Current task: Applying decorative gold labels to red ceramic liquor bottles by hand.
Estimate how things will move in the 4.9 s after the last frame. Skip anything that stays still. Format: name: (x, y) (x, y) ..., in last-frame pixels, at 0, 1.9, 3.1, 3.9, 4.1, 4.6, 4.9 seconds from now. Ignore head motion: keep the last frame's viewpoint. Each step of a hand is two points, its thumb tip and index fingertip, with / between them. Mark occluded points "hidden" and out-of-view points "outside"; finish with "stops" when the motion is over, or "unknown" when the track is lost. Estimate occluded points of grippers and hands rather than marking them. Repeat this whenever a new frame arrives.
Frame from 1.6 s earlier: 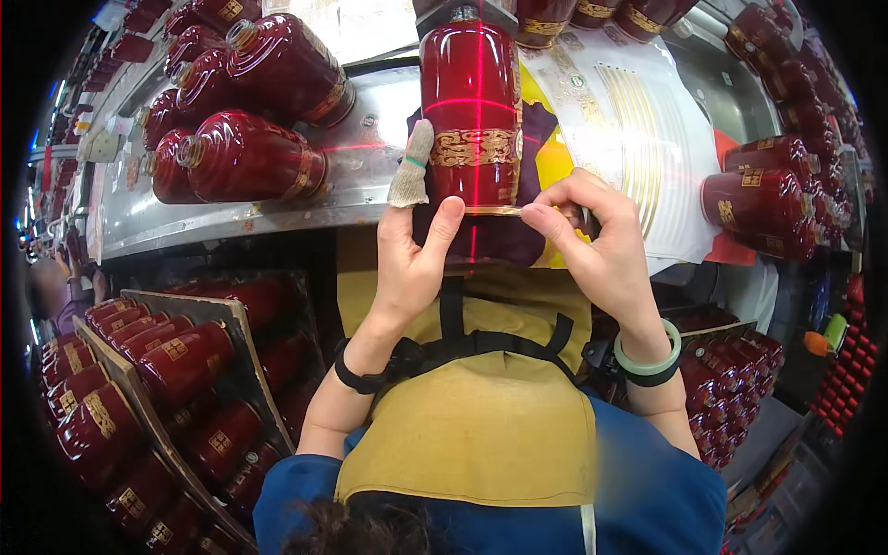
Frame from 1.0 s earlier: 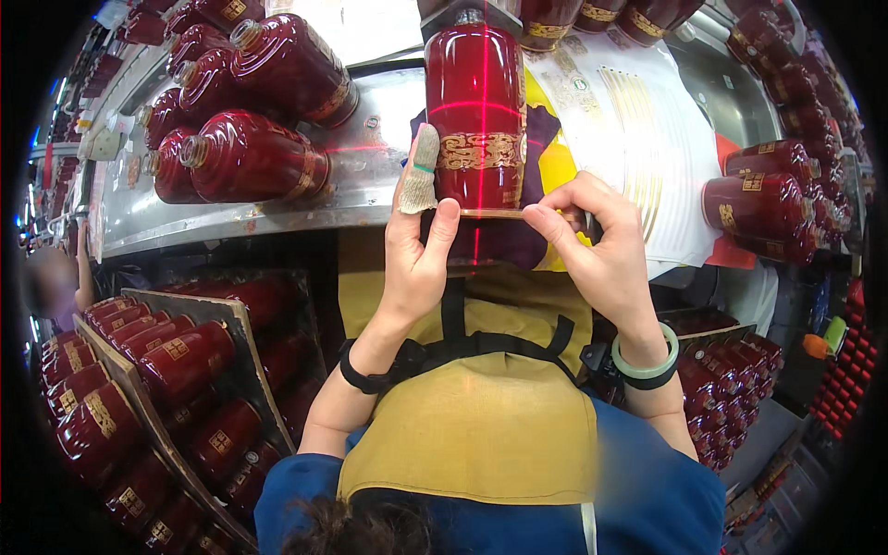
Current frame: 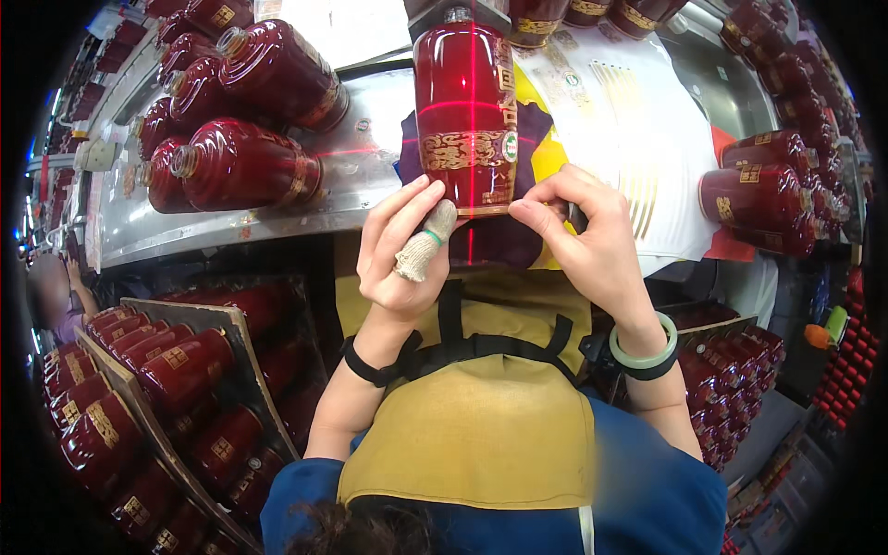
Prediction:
thin gold decal strip: (483, 211) (480, 215) (490, 209) (485, 213) (489, 210) (465, 219) (485, 215)
left hand: (454, 207)/(446, 194) (444, 218)/(411, 180) (442, 214)/(432, 187) (442, 209)/(434, 192) (445, 208)/(443, 194) (440, 212)/(425, 187) (436, 210)/(433, 193)
right hand: (516, 209)/(532, 208) (519, 212)/(535, 212) (525, 211)/(541, 208) (522, 214)/(540, 213) (520, 208)/(540, 209) (484, 232)/(501, 218) (524, 220)/(541, 216)

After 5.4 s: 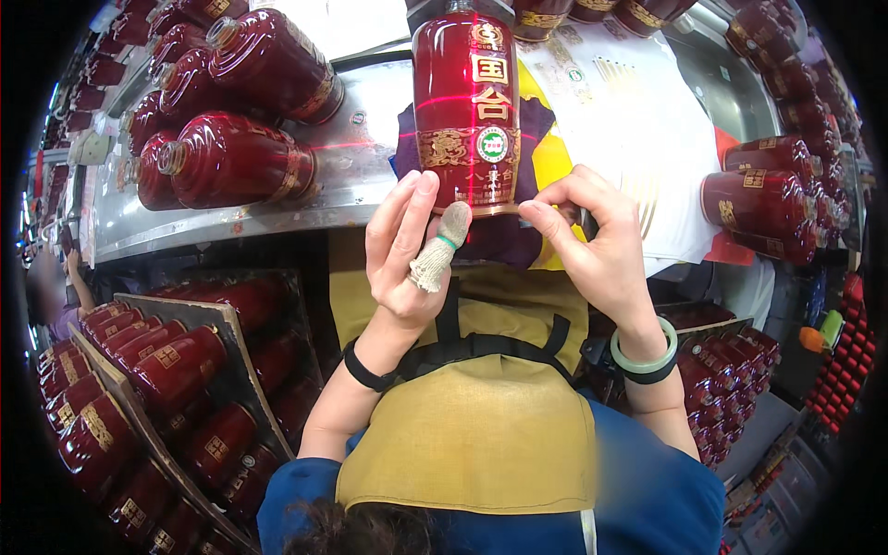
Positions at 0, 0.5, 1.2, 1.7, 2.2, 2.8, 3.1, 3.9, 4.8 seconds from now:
left hand: (447, 208)/(444, 190) (437, 206)/(421, 177) (444, 203)/(426, 174) (467, 206)/(465, 166) (447, 210)/(412, 170) (469, 205)/(469, 178) (447, 204)/(431, 179) (443, 205)/(429, 177) (443, 208)/(435, 186)

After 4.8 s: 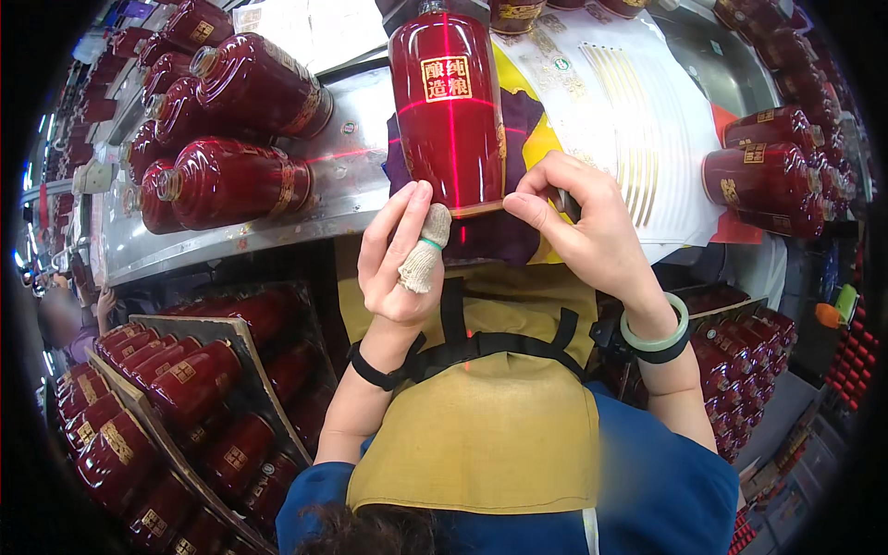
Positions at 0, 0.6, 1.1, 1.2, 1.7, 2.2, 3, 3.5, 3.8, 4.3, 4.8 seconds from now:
red ceramic liquor bottle: (447, 111) (448, 113) (447, 112) (448, 112) (448, 113) (446, 114) (443, 104) (440, 94) (442, 102) (436, 99) (442, 108)
thin gold decal strip: (477, 210) (468, 211) (474, 209) (476, 209) (469, 211) (481, 210) hidden hidden (472, 204) (464, 203) (456, 202)
dark green squeegee card: (569, 207) (559, 209) (559, 209) (559, 208) (552, 200) (552, 192) (496, 239) (504, 234) (507, 234) (506, 234) (525, 229)
left hand: (437, 210)/(425, 190) (438, 208)/(422, 186) (444, 210)/(439, 191) (445, 209)/(441, 190) (437, 208)/(425, 188) (446, 210)/(431, 189) (440, 195)/(454, 138) (461, 187)/(485, 147) (450, 200)/(455, 159) (446, 195)/(475, 147) (418, 202)/(405, 158)
right hand: (510, 204)/(529, 200) (499, 204)/(519, 203) (499, 204)/(517, 202) (499, 203)/(517, 201) (491, 199)/(514, 204) (506, 182)/(515, 170) (486, 204)/(492, 195) (504, 196)/(509, 188) (509, 193)/(513, 185) (505, 195)/(511, 187) (529, 190)/(535, 182)

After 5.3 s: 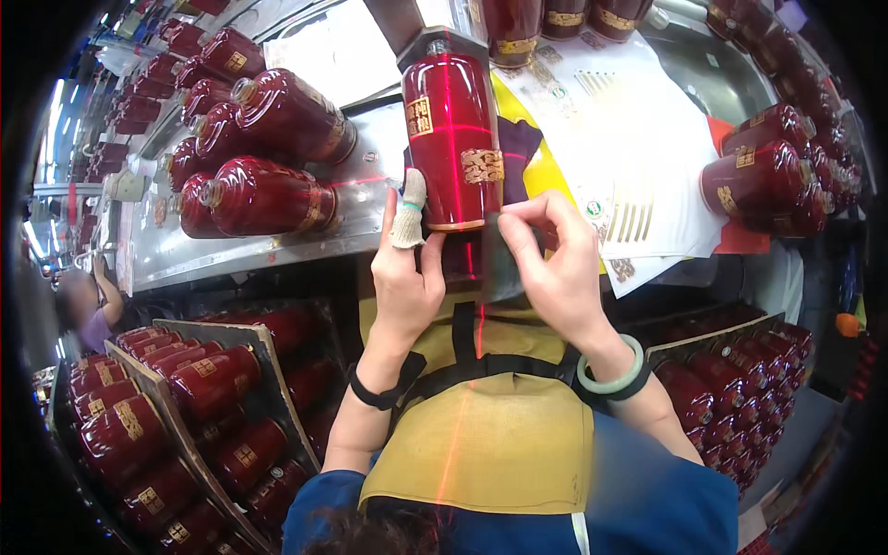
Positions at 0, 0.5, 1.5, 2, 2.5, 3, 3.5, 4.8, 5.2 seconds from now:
red ceramic liquor bottle: (451, 139) (431, 145) (140, 187) (184, 201) (152, 212) stops
dark green squeegee card: (502, 259) (559, 219) (618, 220) (613, 209) (686, 57) (639, 164) (609, 173) (536, 217) hidden
red ceramic liquor bottle: hidden hidden hidden hidden (157, 58) (207, 94) (156, 94) (466, 157) (452, 142)
left hand: (433, 235)/(412, 188) (424, 99)/(421, 114) (147, 160)/(129, 192) (176, 181)/(153, 205) (169, 66)/(144, 78) (206, 91)/(204, 80) (151, 81)/(132, 86) (435, 75)/(460, 100) (418, 102)/(418, 93)
right hand: (506, 220)/(513, 218) (570, 191)/(584, 167) (647, 190)/(651, 183) (631, 189)/(652, 150) (709, 27)/outside (654, 146)/(654, 134) (610, 151)/(603, 134) (483, 251)/(512, 130) (614, 110)/(624, 109)

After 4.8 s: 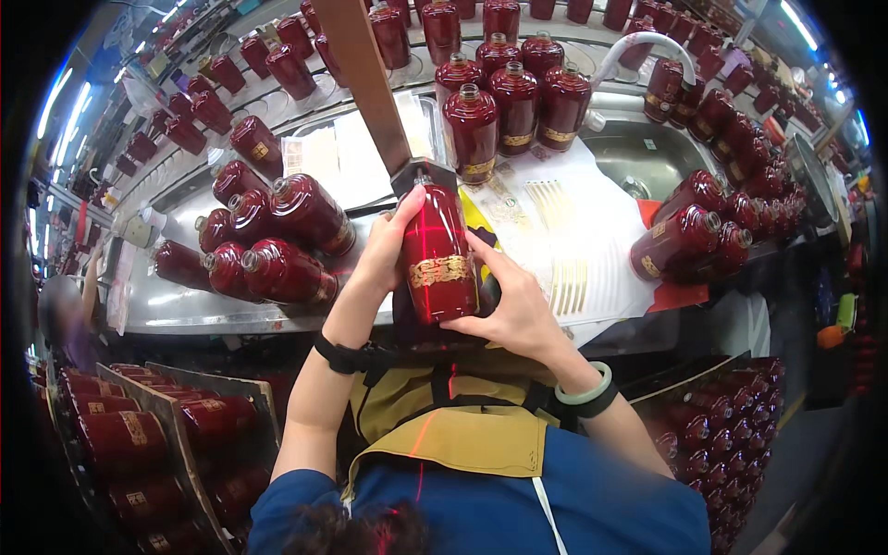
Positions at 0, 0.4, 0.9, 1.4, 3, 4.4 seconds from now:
thin gold decal strip: hidden (580, 257) (590, 221) (575, 196) (449, 307) (458, 307)
left hand: (417, 190)/(434, 208) (404, 210)/(404, 202) (389, 254)/(386, 234) (443, 302)/(393, 246) unknown
right hand: (450, 320)/(469, 232) (556, 207)/(565, 205) (591, 176)/(608, 179) (570, 172)/(566, 174) (459, 301)/(471, 303) (457, 303)/(469, 303)

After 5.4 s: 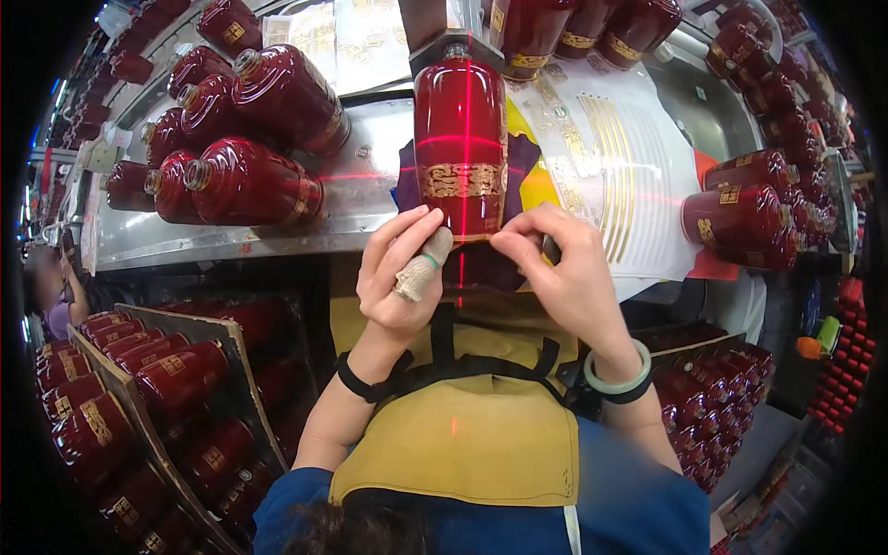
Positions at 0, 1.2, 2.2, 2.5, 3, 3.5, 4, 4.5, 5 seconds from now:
dark green squeegee card: hidden (564, 242) (563, 241) (560, 240) (555, 240) (571, 264) (566, 243) stops
thin gold decal strip: (473, 237) (478, 237) (481, 238) (492, 235) (483, 237) (469, 246) (483, 238) (471, 238) (493, 236)
left hand: (448, 233)/(442, 218) (443, 233)/(432, 218) (439, 236)/(437, 220) (468, 233)/(460, 215) (453, 233)/(438, 211) (436, 237)/(420, 212) (439, 237)/(435, 215) (443, 231)/(425, 212) (467, 238)/(463, 218)
right hand: (499, 240)/(510, 241) (511, 236)/(527, 239) (513, 235)/(527, 238) (510, 234)/(525, 235) (506, 235)/(521, 235) (502, 260)/(519, 252) (513, 237)/(531, 238) stops

